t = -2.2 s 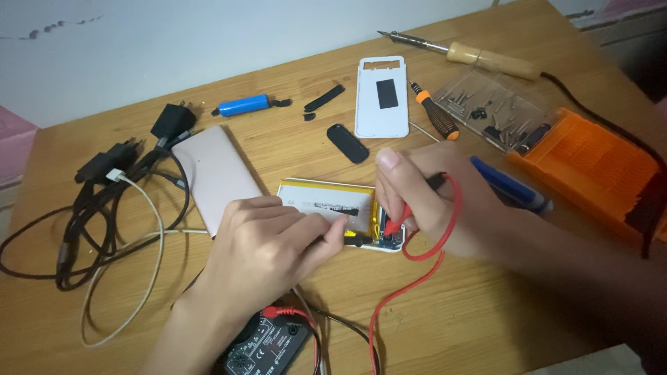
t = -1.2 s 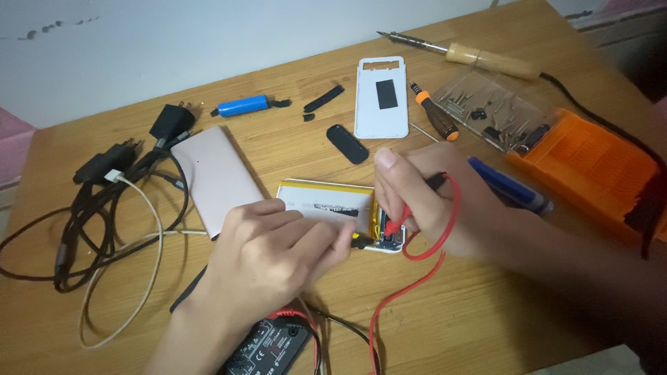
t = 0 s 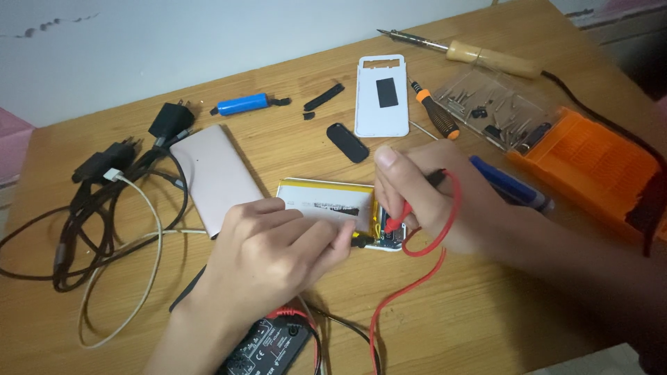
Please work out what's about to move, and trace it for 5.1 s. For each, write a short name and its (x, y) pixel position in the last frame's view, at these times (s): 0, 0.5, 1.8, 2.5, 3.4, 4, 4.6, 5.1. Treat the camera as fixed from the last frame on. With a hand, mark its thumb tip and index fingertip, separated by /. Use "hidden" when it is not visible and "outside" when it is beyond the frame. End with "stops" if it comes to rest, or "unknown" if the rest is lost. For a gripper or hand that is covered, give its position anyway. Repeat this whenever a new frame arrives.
red multimeter probe: (412, 203) (411, 205) (419, 201) (421, 204) (422, 202) (424, 202) (423, 192) (425, 193)
left hand: (342, 219)/(324, 244) (340, 219)/(325, 245) (347, 220)/(330, 244) (350, 227)/(342, 241) (348, 226)/(340, 241) (354, 228)/(341, 242) (353, 230)/(344, 237) (362, 241)/(350, 246)
right hand: (386, 152)/(406, 222) (382, 156)/(406, 224) (387, 147)/(415, 223) (384, 150)/(412, 229) (386, 151)/(414, 226) (391, 151)/(416, 224) (395, 131)/(416, 213) (392, 138)/(413, 213)

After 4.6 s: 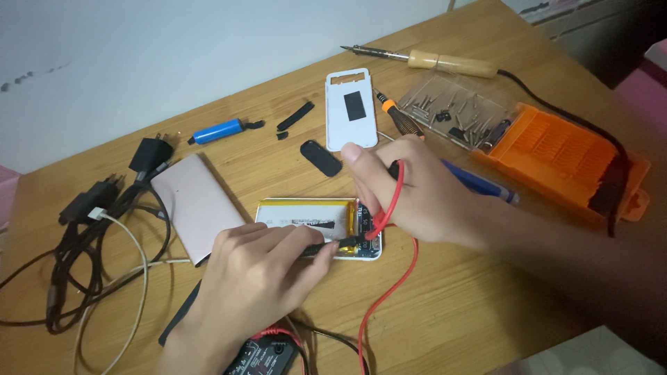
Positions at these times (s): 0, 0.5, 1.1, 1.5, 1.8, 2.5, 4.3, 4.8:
red multimeter probe: (385, 200) (386, 201) (389, 202) (388, 202) (387, 202) (384, 215) (315, 247) (318, 244)
black multimeter probe: (324, 247) (329, 252) (329, 255) (328, 255) (328, 256) (328, 255) (287, 271) hidden
left hand: (327, 242)/(319, 250) (335, 252)/(323, 258) (335, 256)/(325, 260) (335, 254)/(325, 264) (336, 254)/(323, 259) (335, 251)/(326, 255) (324, 258)/(312, 264) (324, 252)/(310, 263)
right hand: (350, 147)/(382, 220) (349, 152)/(380, 220) (352, 152)/(381, 220) (353, 154)/(379, 220) (351, 154)/(383, 224) (348, 178)/(381, 229) unknown

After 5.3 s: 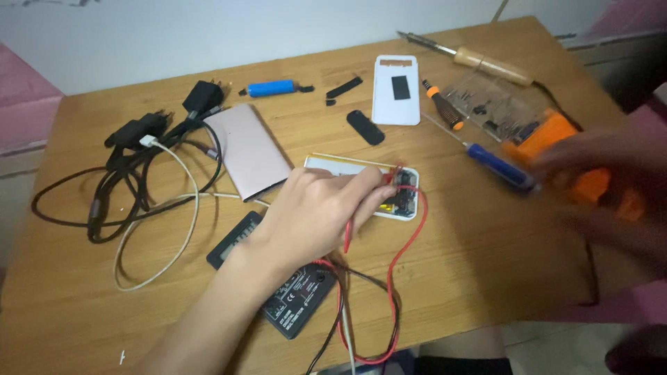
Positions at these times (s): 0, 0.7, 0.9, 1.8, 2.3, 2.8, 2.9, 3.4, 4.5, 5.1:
red multimeter probe: (379, 182) (377, 185) (381, 173) (393, 159) (377, 187) (426, 124) (432, 120) (454, 80) (439, 117) (436, 125)
black multimeter probe: hidden hidden (357, 179) (371, 164) (357, 162) (343, 160) (341, 159) (336, 151) (352, 161) (363, 175)
left hand: (386, 184)/(374, 192) (377, 187)/(375, 180) (368, 185)/(370, 158) (345, 164)/(369, 131) (364, 178)/(380, 175) (351, 162)/(343, 162) (349, 161)/(347, 160) (334, 162)/(332, 152) (353, 167)/(355, 158) (362, 185)/(370, 172)
right hand: (537, 218)/(519, 172) (379, 184)/(391, 179) (382, 175)/(390, 167) (397, 157)/(392, 149) (389, 168)/(377, 168) (414, 127)/(408, 136) (415, 128)/(414, 136) (442, 78)/(427, 91) (428, 111)/(416, 137) (424, 106)/(425, 135)

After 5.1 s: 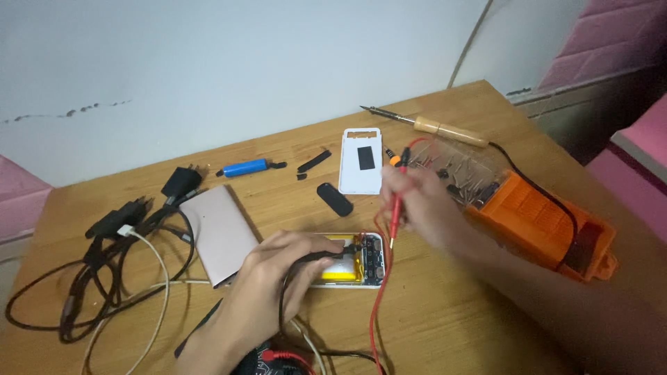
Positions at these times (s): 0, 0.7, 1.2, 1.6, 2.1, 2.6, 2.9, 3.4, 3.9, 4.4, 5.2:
red multimeter probe: (398, 196) (377, 203) (378, 200) (386, 194) stops
black multimeter probe: (328, 253) (325, 252) (324, 255) (333, 254) (323, 230) (321, 235) (332, 242) (333, 243) stops
left hand: (328, 264)/(336, 249) (332, 261)/(333, 248) (332, 263)/(334, 250) (333, 267)/(338, 254) (320, 234)/(325, 226) (317, 235)/(323, 241) (332, 246)/(336, 244) (334, 249)/(339, 244) (334, 257)/(343, 245) stops
right hand: (384, 179)/(389, 206) (363, 211)/(356, 213) (370, 210)/(365, 212) (372, 195)/(374, 211) (376, 189)/(386, 207) (373, 193)/(381, 209) (369, 198)/(381, 214) (370, 196)/(378, 211) stops

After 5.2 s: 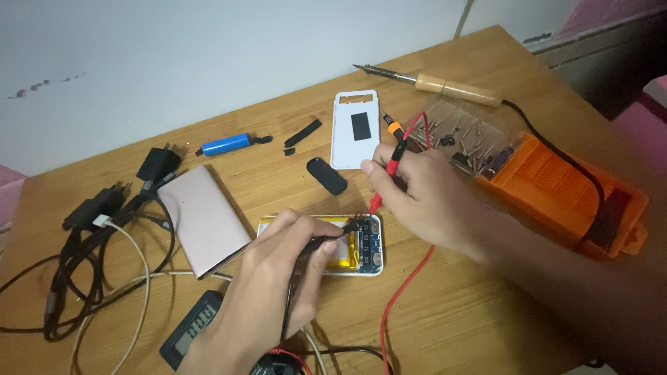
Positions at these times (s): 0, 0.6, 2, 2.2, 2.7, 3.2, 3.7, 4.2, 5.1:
left hand: (329, 248)/(337, 238) (331, 251)/(338, 242) (336, 254)/(342, 253) (337, 254)/(341, 252) (338, 254)/(342, 253) stops

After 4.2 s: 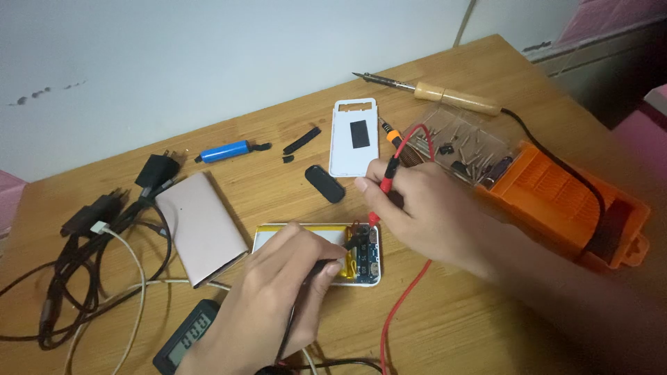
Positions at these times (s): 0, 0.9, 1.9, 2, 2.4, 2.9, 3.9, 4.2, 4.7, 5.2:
red multimeter probe: (384, 191) (385, 191) (383, 193) (385, 192) (384, 192) (384, 193) (379, 204) stops
black multimeter probe: (328, 259) (328, 260) (329, 261) (329, 261) (329, 260) (330, 261) (330, 268) (330, 267) (329, 267) (329, 277)
left hand: (334, 266)/(339, 269) (334, 267)/(339, 269) (336, 270)/(338, 271) (336, 269)/(338, 270) (334, 269)/(339, 271) (336, 267)/(339, 270) (337, 273)/(339, 278) (337, 274)/(339, 278) (336, 272)/(340, 277) (335, 282)/(337, 291)
right hand: (364, 188)/(370, 201) (364, 187)/(371, 205) (364, 192)/(370, 206) (364, 190)/(371, 205) (364, 191)/(373, 206) (364, 190)/(371, 208) (356, 203)/(364, 214) (357, 202)/(363, 211) (356, 208)/(363, 216) (354, 212)/(365, 223)

